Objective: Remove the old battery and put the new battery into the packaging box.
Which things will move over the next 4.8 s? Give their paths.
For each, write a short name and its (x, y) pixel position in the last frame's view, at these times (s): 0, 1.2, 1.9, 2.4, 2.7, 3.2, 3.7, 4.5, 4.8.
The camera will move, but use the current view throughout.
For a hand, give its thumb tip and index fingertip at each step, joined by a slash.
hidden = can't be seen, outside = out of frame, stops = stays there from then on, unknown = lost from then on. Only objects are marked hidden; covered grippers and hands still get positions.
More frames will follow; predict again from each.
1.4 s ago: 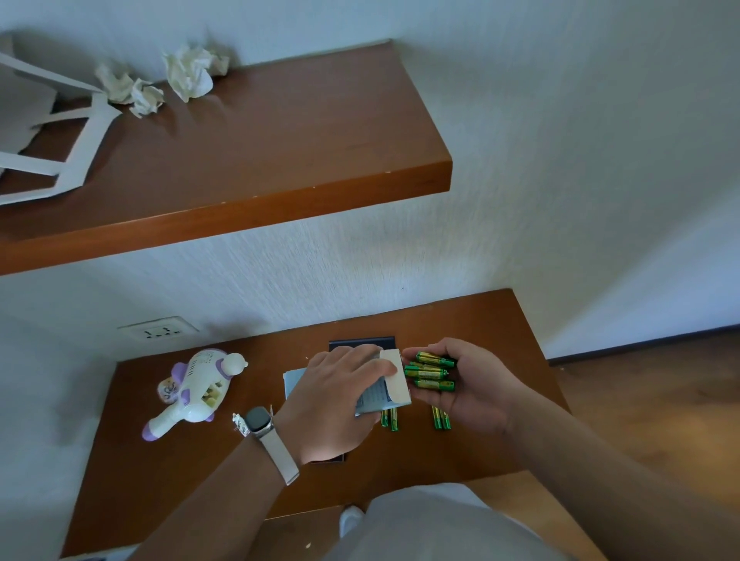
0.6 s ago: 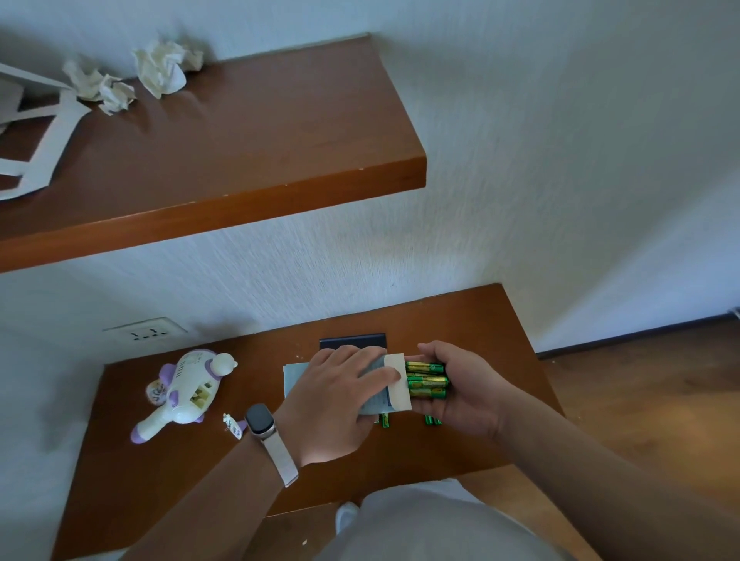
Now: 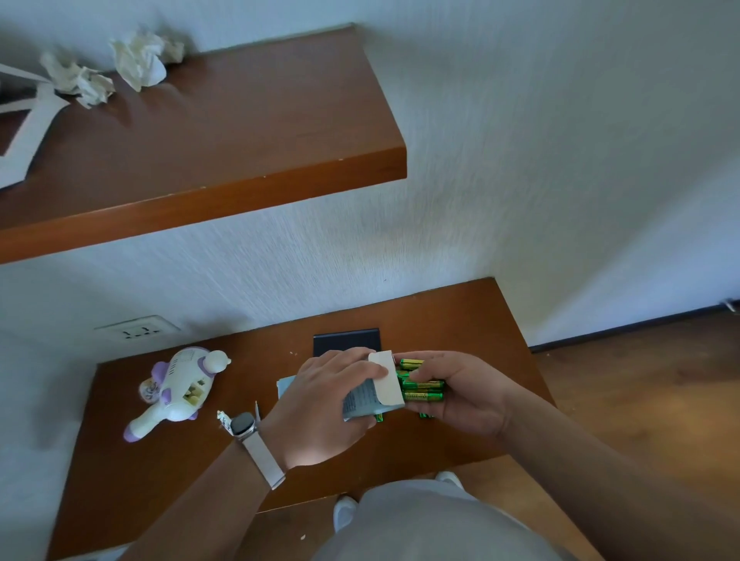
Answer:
light blue packaging box: (364, 391) (394, 404) (396, 409) (398, 404) (397, 398) (398, 396) (404, 395) (410, 374) (408, 366)
bunch of green batteries: (420, 382) (441, 392) (437, 400) (445, 394) (444, 379) (442, 374) hidden hidden hidden
left hand: (377, 422)/(386, 370) (410, 439)/(417, 376) (410, 448)/(431, 392) (413, 444)/(432, 392) (413, 439)/(432, 385) (414, 437)/(431, 375) (422, 424)/(421, 361) (429, 402)/(426, 341) (433, 402)/(406, 318)
right hand: (408, 382)/(388, 363) (417, 360)/(412, 366) (418, 366)/(413, 381) (432, 375)/(420, 371) (434, 386)/(423, 349) (432, 380)/(428, 344) (431, 365)/(421, 336) (430, 380)/(426, 345) (423, 375)/(431, 348)

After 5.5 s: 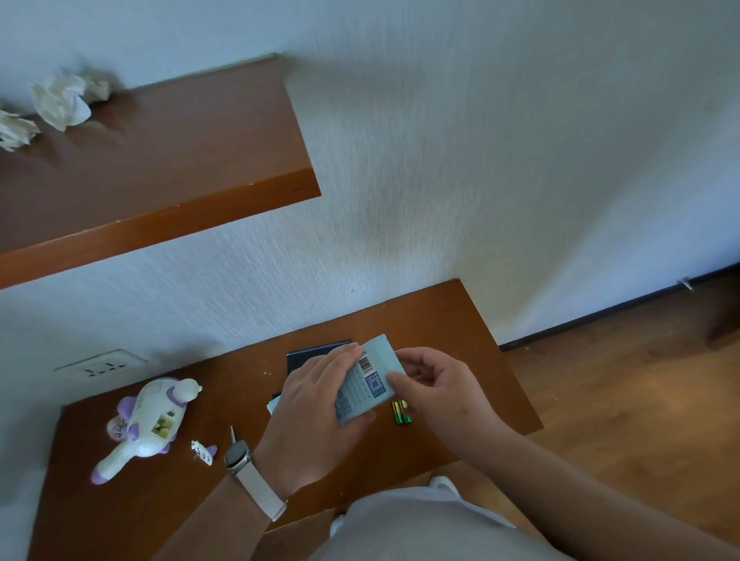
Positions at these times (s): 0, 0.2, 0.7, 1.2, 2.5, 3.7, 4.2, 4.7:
light blue packaging box: (364, 382) (371, 384) (378, 386) (386, 381) (447, 385) (442, 380) stops
green and gold battery: (398, 413) (398, 413) (398, 413) (398, 413) (398, 413) hidden (389, 408) (385, 393)
green and gold battery: (407, 413) (407, 413) (407, 413) (407, 413) (407, 413) (407, 413) (400, 391) (410, 377)
left hand: (378, 413)/(362, 345) (387, 416)/(372, 352) (396, 416)/(382, 348) (403, 409)/(389, 347) (440, 397)/(435, 389) (390, 410)/(386, 413) (387, 404)/(389, 406) (382, 392)/(387, 390)
right hand: (386, 369)/(387, 356) (390, 371)/(391, 368) (404, 363)/(398, 375) (405, 365)/(395, 375) (453, 387)/(458, 372) (398, 414)/(405, 405) (396, 401)/(397, 401) (400, 380)/(402, 378)

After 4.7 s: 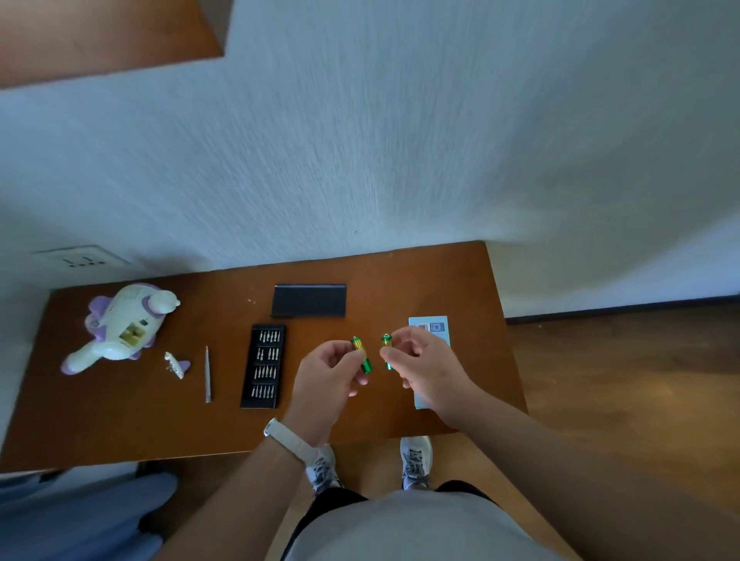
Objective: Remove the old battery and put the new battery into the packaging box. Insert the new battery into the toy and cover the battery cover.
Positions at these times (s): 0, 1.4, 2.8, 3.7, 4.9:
green and gold battery: (361, 354) (273, 346) (142, 363) outside (4, 352)
green and gold battery: (387, 349) (249, 346) (66, 369) outside outside
white and purple toy: (127, 324) (127, 324) (116, 319) (39, 312) (61, 323)
left hand: (358, 352)/(364, 352) (267, 344)/(277, 343) (93, 320)/(104, 317) outside/(17, 292) outside/(58, 313)
right hand: (380, 344)/(383, 343) (267, 352)/(261, 355) (140, 367)/(136, 377) outside (10, 357)/(2, 334)

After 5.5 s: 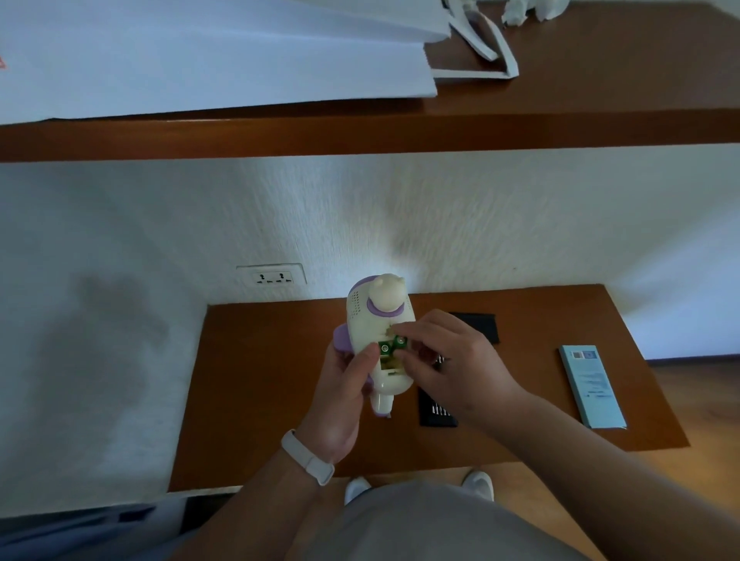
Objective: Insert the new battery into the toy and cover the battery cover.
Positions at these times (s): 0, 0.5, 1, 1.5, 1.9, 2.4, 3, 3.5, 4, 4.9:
green and gold battery: (385, 348) (394, 354) (445, 351) (478, 352) (483, 351) (500, 344) (508, 331) (508, 326) (504, 320) (499, 327)
green and gold battery: (399, 342) (406, 354) (456, 351) (489, 353) (493, 352) (511, 345) (520, 332) (519, 326) (516, 326) (511, 326)
green and gold battery: (503, 388) (503, 388) (503, 388) (504, 387) (515, 393) (541, 370) (583, 332) (541, 332) (544, 321) (582, 320)
white and purple toy: (379, 333) (390, 340) (443, 337) (477, 339) (482, 339) (500, 326) (507, 312) (506, 306) (503, 299) (497, 307)
left hand: (375, 348)/(375, 322) (384, 350)/(383, 330) (444, 347)/(440, 327) (484, 347)/(469, 333) (490, 345)/(468, 333) (508, 338)/(486, 314) (516, 324)/(490, 296) (508, 316)/(497, 293) (502, 312)/(493, 291) (501, 322)/(487, 295)
right hand: (399, 352)/(394, 327) (426, 364)/(418, 349) (509, 399)/(508, 389) (496, 396)/(498, 367) (512, 400)/(505, 383) (536, 378)/(533, 362) (576, 340)/(585, 324) (537, 340)/(534, 321) (538, 329)/(536, 314) (561, 321)/(548, 305)

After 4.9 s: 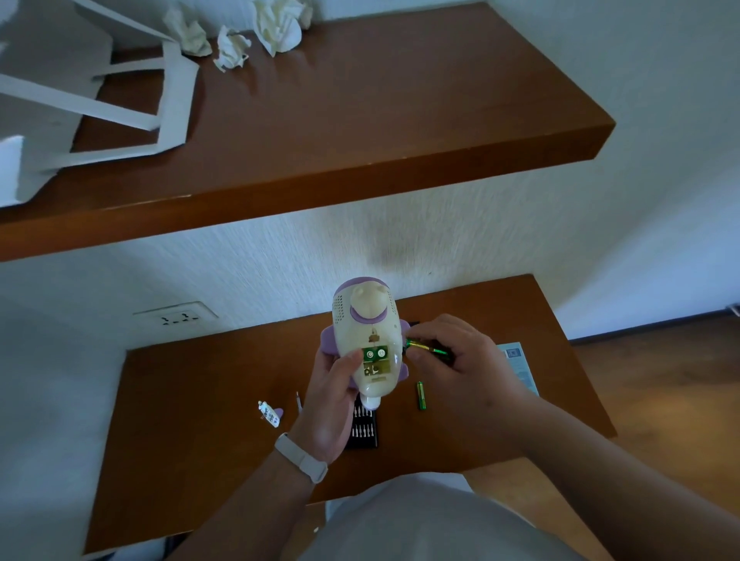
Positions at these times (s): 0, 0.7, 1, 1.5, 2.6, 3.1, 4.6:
green and gold battery: (428, 348) (406, 363) (399, 363) (393, 368) (392, 374) (386, 380) (387, 368)
green and gold battery: (421, 396) hidden hidden hidden hidden hidden (435, 370)
left hand: (366, 352)/(362, 321) (362, 347)/(353, 319) (362, 349)/(354, 322) (366, 351)/(357, 325) (365, 356)/(356, 329) (371, 362)/(358, 336) (374, 349)/(372, 321)
right hand: (410, 350)/(399, 334) (394, 372)/(392, 360) (387, 374)/(388, 357) (384, 377)/(381, 357) (388, 383)/(386, 366) (405, 385)/(406, 376) (433, 381)/(431, 365)

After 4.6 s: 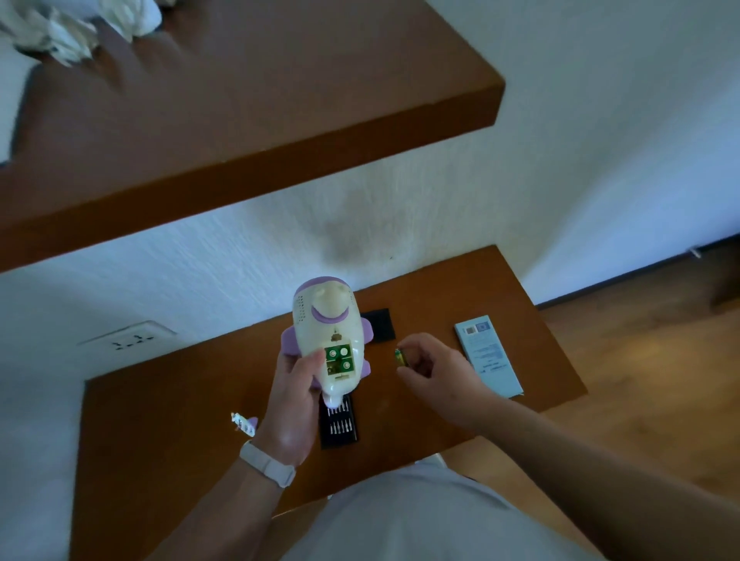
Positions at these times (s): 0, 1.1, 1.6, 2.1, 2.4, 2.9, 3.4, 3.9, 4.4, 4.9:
green and gold battery: (332, 354) hidden (335, 346) (267, 385) (224, 425) (154, 483) (131, 507) (184, 444) (251, 390) (291, 377)
green and gold battery: (345, 350) hidden (346, 344) (279, 380) (236, 418) (167, 473) (144, 497) (196, 437) (263, 386) (303, 373)
green and gold battery: (346, 364) hidden (349, 357) (284, 392) (240, 429) (174, 485) (150, 508) (200, 449) (267, 397) (306, 385)
green and gold battery: (400, 357) (343, 353) (338, 360) (271, 398) (228, 438) (162, 495) (138, 519) (188, 456) (255, 402) (294, 390)
white and purple toy: (327, 334) (330, 318) (329, 331) (263, 373) (219, 412) (147, 472) (121, 496) (176, 432) (246, 379) (284, 364)
small white battery cover: (244, 423) (244, 423) (244, 423) (244, 423) (244, 423) (244, 423) (233, 426) (259, 427) (329, 397) (328, 375)
left hand: (329, 348)/(326, 318) (335, 338)/(324, 316) (325, 346)/(327, 321) (263, 384)/(270, 354) (216, 424)/(227, 393) (141, 486)/(145, 455) (115, 509)/(126, 476) (169, 448)/(185, 416) (246, 389)/(253, 361) (282, 381)/(283, 355)
right hand: (399, 369)/(394, 354) (337, 360)/(331, 345) (351, 369)/(346, 358) (389, 396)/(386, 396) (348, 416)/(345, 413) (266, 429)/(268, 415) (239, 425)/(243, 417) (266, 417)/(268, 414) (331, 391)/(320, 380) (337, 388)/(324, 366)

